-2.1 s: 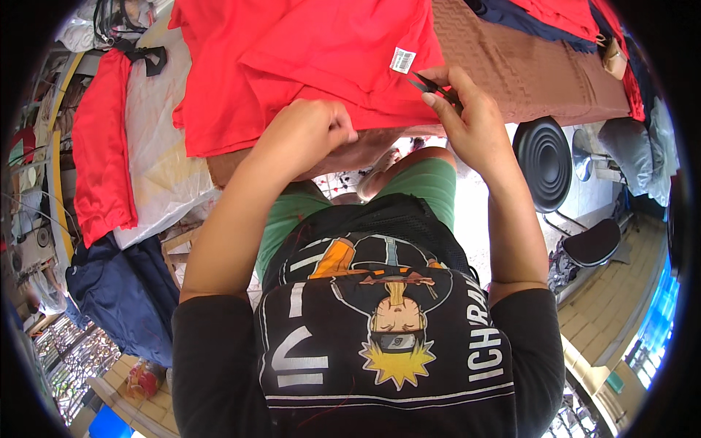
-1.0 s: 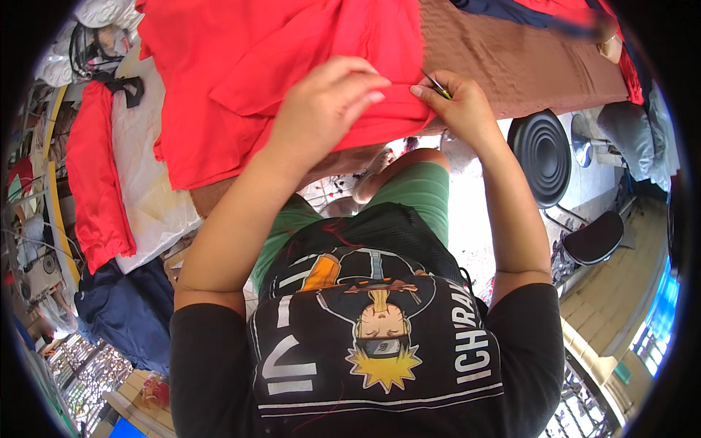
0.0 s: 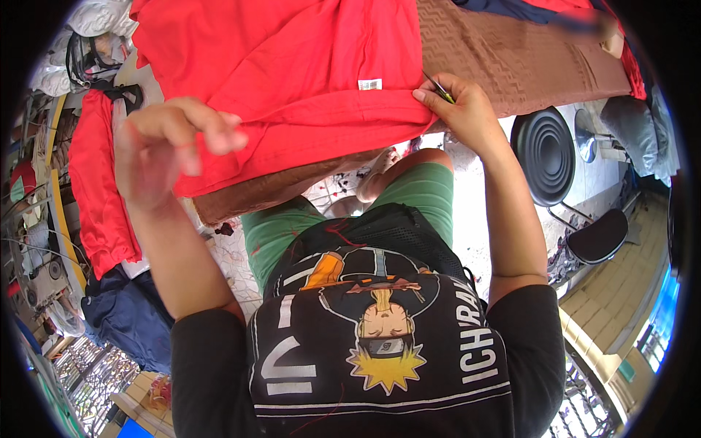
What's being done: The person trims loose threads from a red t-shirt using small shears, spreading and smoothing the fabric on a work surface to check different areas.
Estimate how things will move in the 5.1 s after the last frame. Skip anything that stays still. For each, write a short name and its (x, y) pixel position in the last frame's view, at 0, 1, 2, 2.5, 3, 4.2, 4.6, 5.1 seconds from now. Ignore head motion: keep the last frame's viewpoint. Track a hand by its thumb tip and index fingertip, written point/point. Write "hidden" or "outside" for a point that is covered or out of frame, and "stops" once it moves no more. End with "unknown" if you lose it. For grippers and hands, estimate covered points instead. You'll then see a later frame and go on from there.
small black and yellow thread shears: (440, 89) (406, 102) (392, 106) (386, 104) (453, 69) (552, 66) (420, 95) (428, 80)
red t-shirt with white label: (318, 55) (316, 58) (310, 58) (308, 60) (307, 79) (307, 79) (308, 50) (308, 49)
left hand: (151, 119)/(192, 169) (363, 87)/(364, 85) (348, 91)/(345, 89) (348, 90)/(343, 89) (194, 280)/(221, 211) (365, 211)/(365, 201) (363, 95)/(364, 81) (399, 106)/(402, 82)
right hand: (416, 94)/(423, 95) (400, 105)/(399, 95) (385, 109)/(383, 98) (381, 107)/(380, 99) (441, 75)/(444, 59) (542, 64)/(537, 46) (404, 105)/(410, 84) (408, 79)/(410, 78)

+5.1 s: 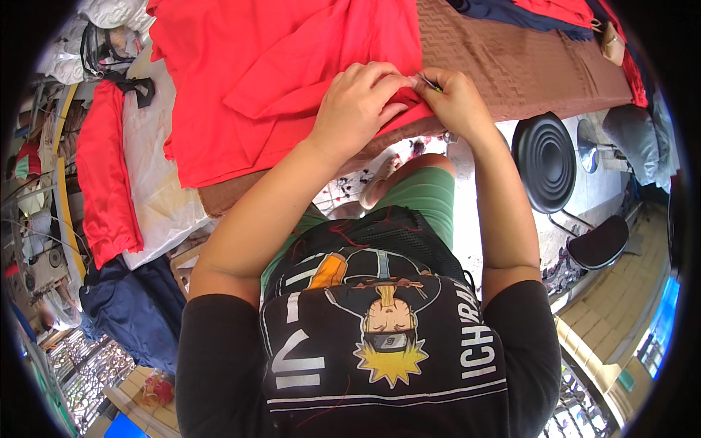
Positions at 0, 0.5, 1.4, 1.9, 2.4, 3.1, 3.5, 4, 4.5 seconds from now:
small black and yellow thread shears: (430, 83) (467, 77) (445, 150) (379, 134) (416, 110) (397, 73) (314, 101) (300, 116) (290, 114)
red t-shirt with white label: (318, 49) (315, 47) (318, 62) (303, 62) (270, 67) (287, 74) (294, 68) stops
left hand: (402, 107)/(405, 85) (366, 138)/(362, 126) (336, 159)/(338, 142) (351, 137)/(357, 118) (269, 133)/(268, 117) (232, 161)/(227, 153) (279, 132)/(267, 119) (267, 124)/(265, 123) (265, 123)/(267, 123)
right hand: (411, 82)/(414, 81) (442, 73)/(444, 80) (447, 158)/(439, 146) (374, 141)/(368, 117) (388, 127)/(379, 87) (383, 82)/(387, 64) (306, 111)/(305, 92) (298, 123)/(293, 113) (292, 120)/(284, 110)

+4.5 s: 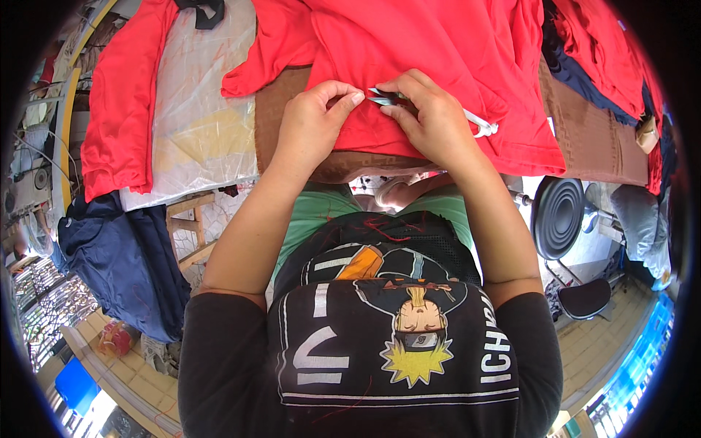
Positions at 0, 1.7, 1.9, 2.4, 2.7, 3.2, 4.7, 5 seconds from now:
small black and yellow thread shears: (390, 99) (464, 111) (474, 116) (484, 85) (408, 93) (363, 100) (632, 277) (636, 113)
red t-shirt with white label: (422, 57) (422, 68) (430, 62) (416, 51) (415, 46) (407, 53) (415, 33) outside
left hand: (357, 97)/(354, 96) (327, 150)/(325, 131) (344, 112)/(340, 103) (301, 83)/(296, 68) (332, 101)/(323, 89) (330, 83)/(331, 86) (201, 40)/(195, 32) (131, 70)/(128, 69)
right hand: (390, 106)/(386, 92) (450, 115)/(457, 107) (457, 111)/(462, 101) (469, 79)/(478, 68) (392, 96)/(396, 81) (357, 108)/(361, 95) (590, 299)/(585, 281) (622, 106)/(621, 95)

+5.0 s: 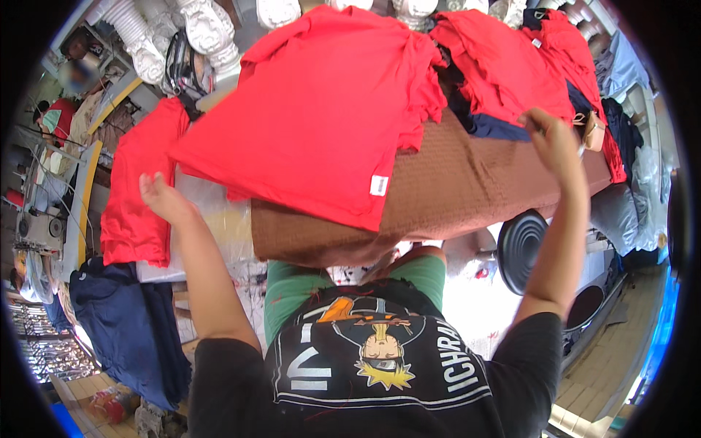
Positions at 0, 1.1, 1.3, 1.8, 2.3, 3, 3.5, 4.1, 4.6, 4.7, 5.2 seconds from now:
small black and yellow thread shears: (535, 125) (501, 76) (411, 209) (413, 205) (416, 204) (423, 204) (414, 216) (390, 223) (403, 210) (404, 200) (399, 197)
red t-shirt with white label: (318, 115) (312, 92) (314, 159) (320, 168) (321, 165) (321, 170) (319, 171) (318, 177) (320, 174) (318, 171) (318, 166)
left hand: (160, 168)/(156, 166) (133, 195)/(127, 182) (152, 220)/(147, 209) (375, 207)/(368, 199) (372, 207)/(362, 201) (358, 256)/(348, 249) (381, 229)/(372, 223) (370, 231)/(367, 224) (370, 214)/(367, 209) (372, 199)/(371, 198) (359, 183)/(362, 183)
right hand: (520, 128)/(518, 119) (460, 76)/(473, 82) (396, 214)/(401, 203) (396, 212)/(393, 201) (397, 209)/(394, 203) (403, 208)/(403, 200) (406, 220)/(412, 203) (392, 228)/(390, 218) (394, 212)/(393, 194) (391, 207)/(389, 188) (393, 200)/(398, 185)

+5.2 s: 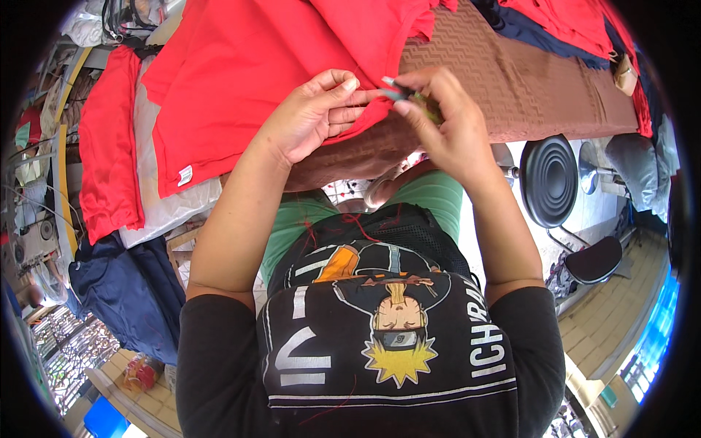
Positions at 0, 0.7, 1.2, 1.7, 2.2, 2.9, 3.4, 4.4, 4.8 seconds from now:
small black and yellow thread shears: (410, 97) (476, 80) (424, 98) (442, 86) (442, 93) (446, 100) (430, 113) (437, 117) (437, 119)
red t-shirt with white label: (279, 60) (288, 61) stops
left hand: (350, 80)/(355, 80) (291, 180)/(290, 175) (392, 111)/(391, 99) (403, 112)/(399, 88) (405, 102)/(400, 92) (395, 96)/(391, 100) (396, 96)/(392, 101) (408, 101)/(400, 101) (410, 104)/(401, 102)
right hand: (401, 102)/(407, 81) (459, 84)/(468, 67) (407, 101)/(406, 101) (419, 90)/(416, 89) (418, 99)/(419, 94) (435, 106)/(440, 94) (419, 120)/(424, 111) stops

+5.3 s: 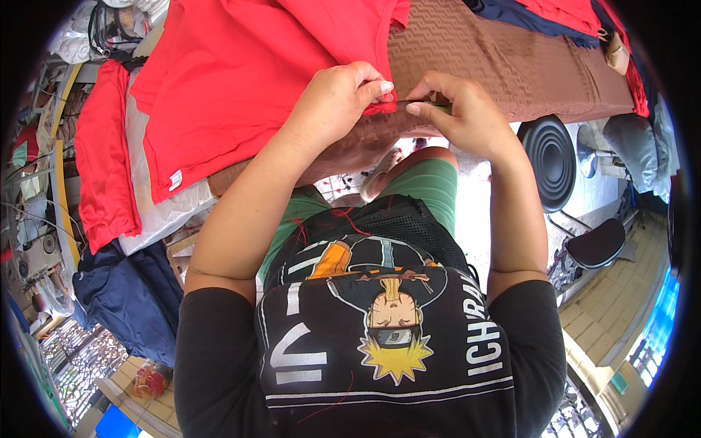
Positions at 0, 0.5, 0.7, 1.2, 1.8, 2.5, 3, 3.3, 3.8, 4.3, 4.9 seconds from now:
small black and yellow thread shears: (425, 103) (425, 100) (459, 81) (426, 100) (424, 104) (420, 98) (402, 111) (409, 112) (410, 128) (437, 135) (422, 85)
left hand: (385, 86)/(377, 88) (378, 113)/(369, 116) (341, 150)/(323, 140) (366, 90)/(387, 79) (358, 118)/(360, 110) (364, 95)/(364, 101) (362, 85)/(365, 102) (361, 81)/(367, 95) (365, 91)/(370, 101) (365, 90)/(370, 100) (342, 85)/(357, 93)
right hand: (414, 108)/(419, 100) (416, 104)/(423, 93) (445, 85)/(451, 76) (395, 108)/(407, 103) (398, 111)/(399, 119) (401, 106)/(404, 95) (391, 124)/(397, 104) (387, 119)/(392, 112) (387, 153)/(396, 130) (398, 145)/(406, 153) (395, 91)/(395, 104)

